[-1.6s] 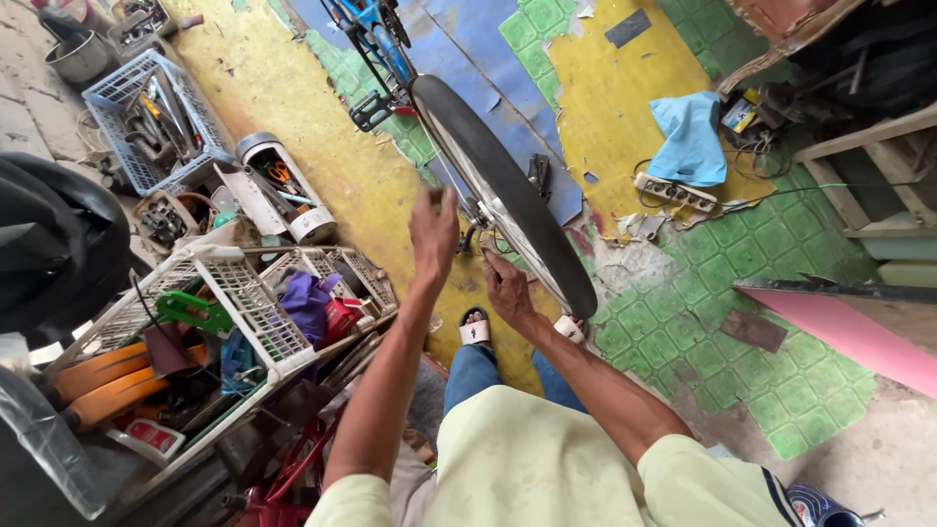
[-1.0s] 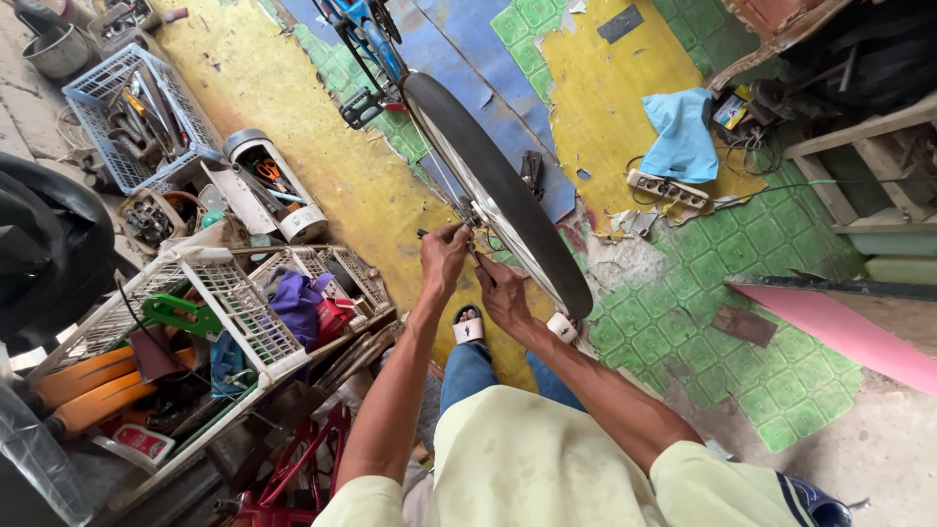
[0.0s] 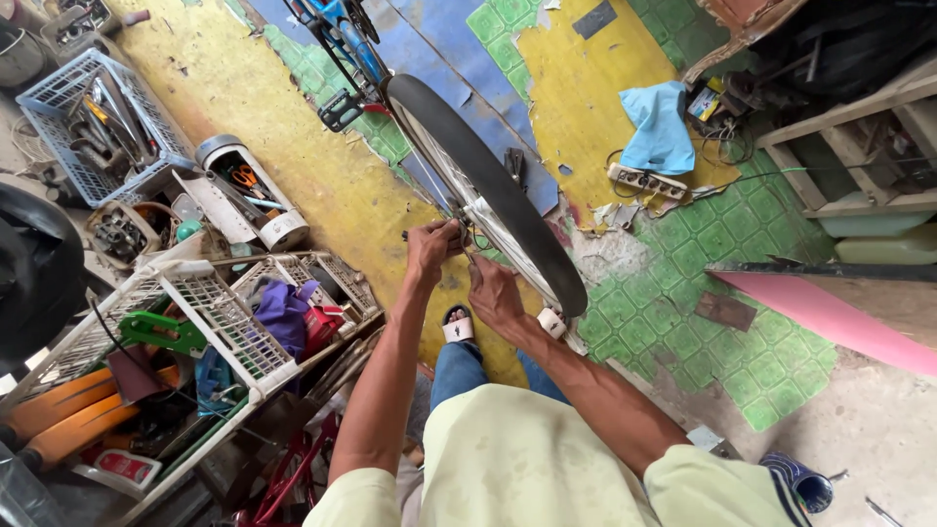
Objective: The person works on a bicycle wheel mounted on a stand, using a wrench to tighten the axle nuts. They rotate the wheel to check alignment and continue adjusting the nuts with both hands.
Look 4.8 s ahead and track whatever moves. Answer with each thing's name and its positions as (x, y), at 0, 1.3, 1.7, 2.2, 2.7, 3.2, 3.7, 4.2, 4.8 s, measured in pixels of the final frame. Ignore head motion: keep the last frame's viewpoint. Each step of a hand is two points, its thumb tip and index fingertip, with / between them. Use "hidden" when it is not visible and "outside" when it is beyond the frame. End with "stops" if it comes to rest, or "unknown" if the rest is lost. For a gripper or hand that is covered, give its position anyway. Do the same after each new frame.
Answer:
offset double ring wrench: (473, 263) (470, 267) (455, 281) (546, 277) (605, 198) (557, 186) (540, 183) (540, 187) (554, 169)
left hand: (458, 212)/(465, 216) (457, 215)/(461, 217) (446, 214)/(448, 231) (467, 157)/(435, 145) (491, 149)/(440, 124) (492, 139)/(428, 121) (489, 141)/(417, 121) (484, 156)/(417, 131) (487, 147)/(419, 123)
right hand: (469, 264)/(472, 256) (469, 267)/(469, 254) (462, 298)/(461, 290) (544, 288)/(545, 283) (597, 201)/(591, 192) (552, 183)/(547, 171) (537, 183)/(523, 171) (529, 193)/(512, 191) (523, 178)/(525, 179)

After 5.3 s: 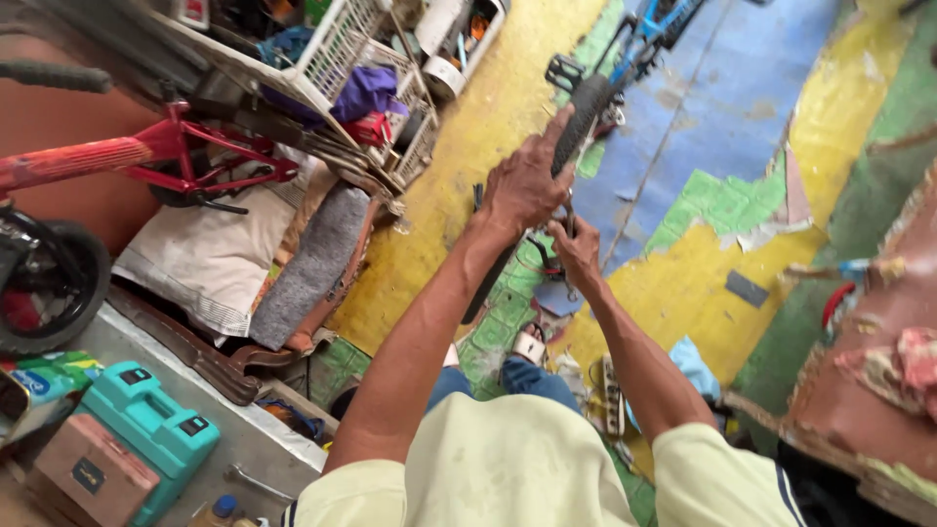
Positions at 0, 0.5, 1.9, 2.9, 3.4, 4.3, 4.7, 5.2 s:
offset double ring wrench: (570, 228) (569, 227) (385, 341) (348, 346) (349, 332) (509, 329) (568, 300) (604, 214)
silver combination wrench: (263, 485) (263, 485) (263, 485) (259, 488) (267, 390) (527, 271) (551, 293) (604, 205)
left hand: (572, 167)/(568, 102) (572, 164)/(559, 105) (295, 432)/(291, 442) (273, 491)/(241, 520) (268, 396)/(264, 399) (491, 324)/(484, 311) (566, 298)/(562, 280) (551, 202)/(523, 156)
right hand: (547, 217)/(547, 219) (548, 215)/(548, 220) (385, 351)/(392, 347) (339, 355)/(349, 346) (342, 346)/(365, 339) (508, 333)/(493, 295) (571, 294)/(566, 273) (585, 207)/(586, 203)

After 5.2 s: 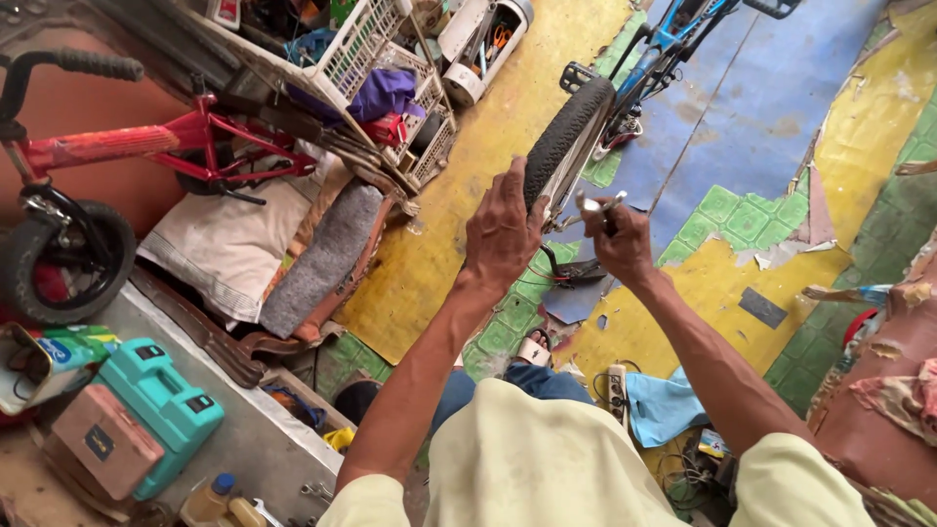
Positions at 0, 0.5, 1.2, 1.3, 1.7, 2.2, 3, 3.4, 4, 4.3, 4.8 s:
offset double ring wrench: (605, 217) (563, 269) (562, 257) (575, 227) (600, 186) (603, 180) (605, 219) (615, 196) (582, 232) (578, 232) (571, 231)
silver combination wrench: (606, 208) (554, 253) (555, 247) (571, 221) (578, 191) (581, 186) (593, 187) (608, 182) (570, 226) (560, 233) (563, 225)
left hand: (549, 200)/(521, 153) (550, 195)/(526, 149) (550, 197)/(529, 148) (550, 198)/(530, 148) (553, 193)/(535, 145) (554, 190)/(533, 143) (536, 201)/(525, 147) (536, 196)/(528, 144) stops
right hand: (586, 209)/(587, 205) (560, 266)/(547, 252) (560, 244)/(552, 231) (568, 225)/(565, 214) (581, 176)/(585, 190) (587, 168)/(585, 183) (593, 166)/(586, 183) (605, 176)/(603, 178) (564, 229)/(565, 220) (558, 245)/(554, 223) (568, 224)/(557, 214)

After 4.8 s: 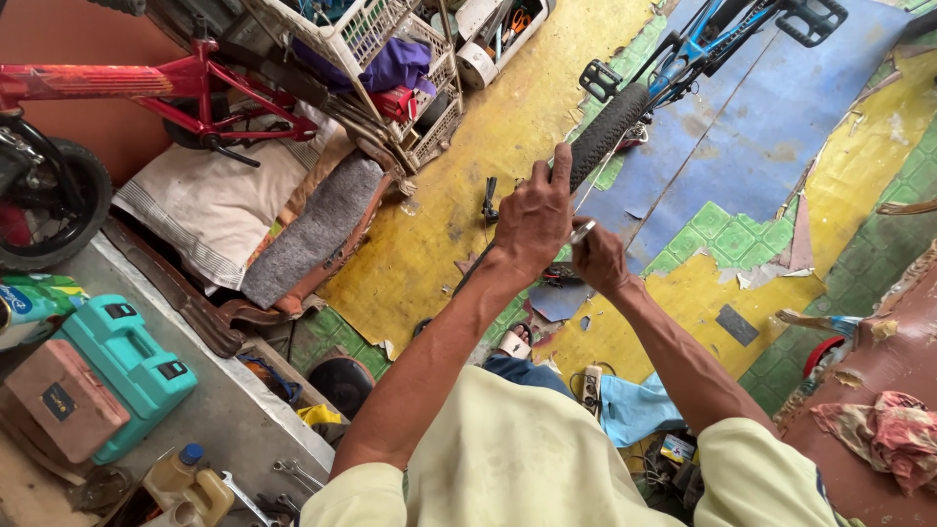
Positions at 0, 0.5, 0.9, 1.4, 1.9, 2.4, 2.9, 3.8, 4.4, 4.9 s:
offset double ring wrench: (584, 237) (608, 218) (608, 221) (647, 228) (645, 266) (568, 306) (553, 306) (445, 270) (457, 254) (469, 244)
silver combination wrench: (580, 231) (602, 192) (600, 195) (639, 211) (633, 255) (590, 279) (578, 306) (621, 273) (619, 229) (619, 206)
left hand: (569, 197)/(562, 141) (555, 204)/(556, 148) (556, 201)/(556, 147) (575, 206)/(547, 163) (456, 342)/(445, 314) (587, 314)/(569, 282) (555, 279)/(572, 303) (527, 256)/(492, 229) (539, 246)/(505, 224) (549, 233)/(513, 211)
right hand: (581, 230)/(573, 218) (605, 168)/(593, 186) (604, 168)/(591, 186) (645, 190)/(633, 204) (635, 239)/(624, 253) (578, 308)/(577, 307) (563, 319)/(561, 301) (620, 271)/(619, 270) (623, 228)/(617, 226) (622, 201)/(613, 206)

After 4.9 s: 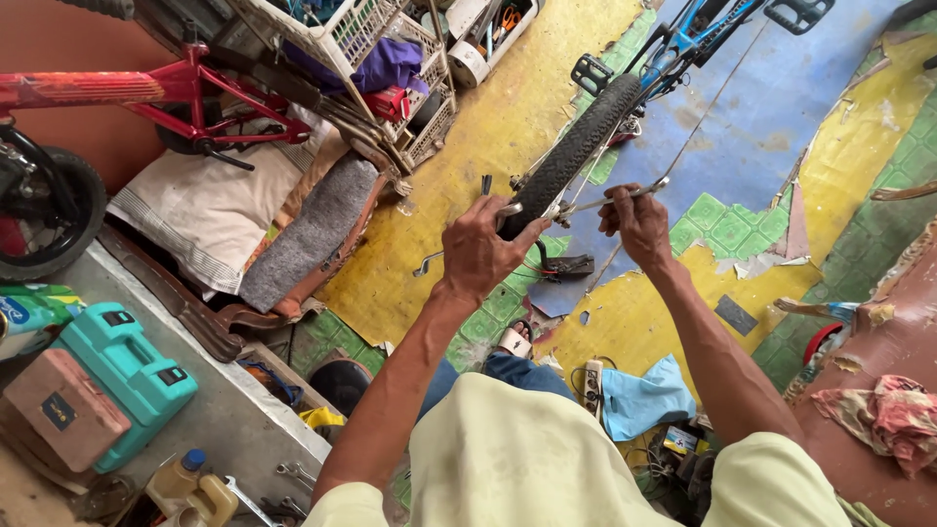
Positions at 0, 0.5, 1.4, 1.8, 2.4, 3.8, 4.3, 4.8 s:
offset double ring wrench: (466, 239) (471, 232) (424, 323) (385, 299) (424, 256) (479, 301) (466, 284) (520, 255)
silver combination wrench: (615, 198) (555, 251) (633, 224) (622, 236) (626, 240) (504, 291) (490, 286) (475, 278)
left hand: (545, 225)/(509, 204) (551, 217)/(519, 200) (465, 312)/(450, 297) (407, 273)/(402, 280) (464, 228)/(452, 229) (521, 288)/(527, 305) (476, 263)/(499, 284) (487, 241)/(514, 256)
right hand: (617, 192)/(608, 197) (556, 269)/(546, 250) (627, 224)/(625, 222) (618, 234)/(614, 231) (622, 239)/(619, 236) (545, 307)/(523, 296) (503, 347)/(516, 292) (503, 302)/(525, 264)

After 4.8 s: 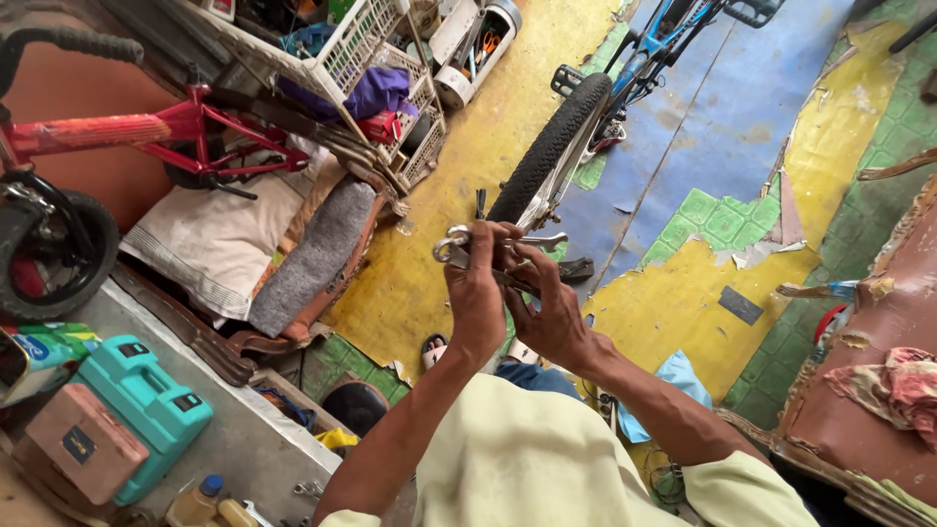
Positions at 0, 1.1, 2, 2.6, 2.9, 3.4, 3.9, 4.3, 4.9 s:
offset double ring wrench: (512, 240) (602, 236) (563, 234) (560, 234) (557, 235) (584, 231) (586, 197) (561, 238) (568, 237)
silver combination wrench: (471, 263) (477, 213) (483, 188) stops
left hand: (479, 228)/(507, 241) (552, 176)/(521, 177) (559, 166)/(526, 163) (560, 164)/(527, 160) stops
right hand: (501, 288)/(517, 248) (595, 229)/(595, 212) (559, 223)/(547, 212) (556, 221)/(553, 207) (556, 222)/(546, 219) (578, 229)/(570, 211) (584, 186)/(576, 191) (553, 232)/(538, 225) (556, 219)/(555, 222)

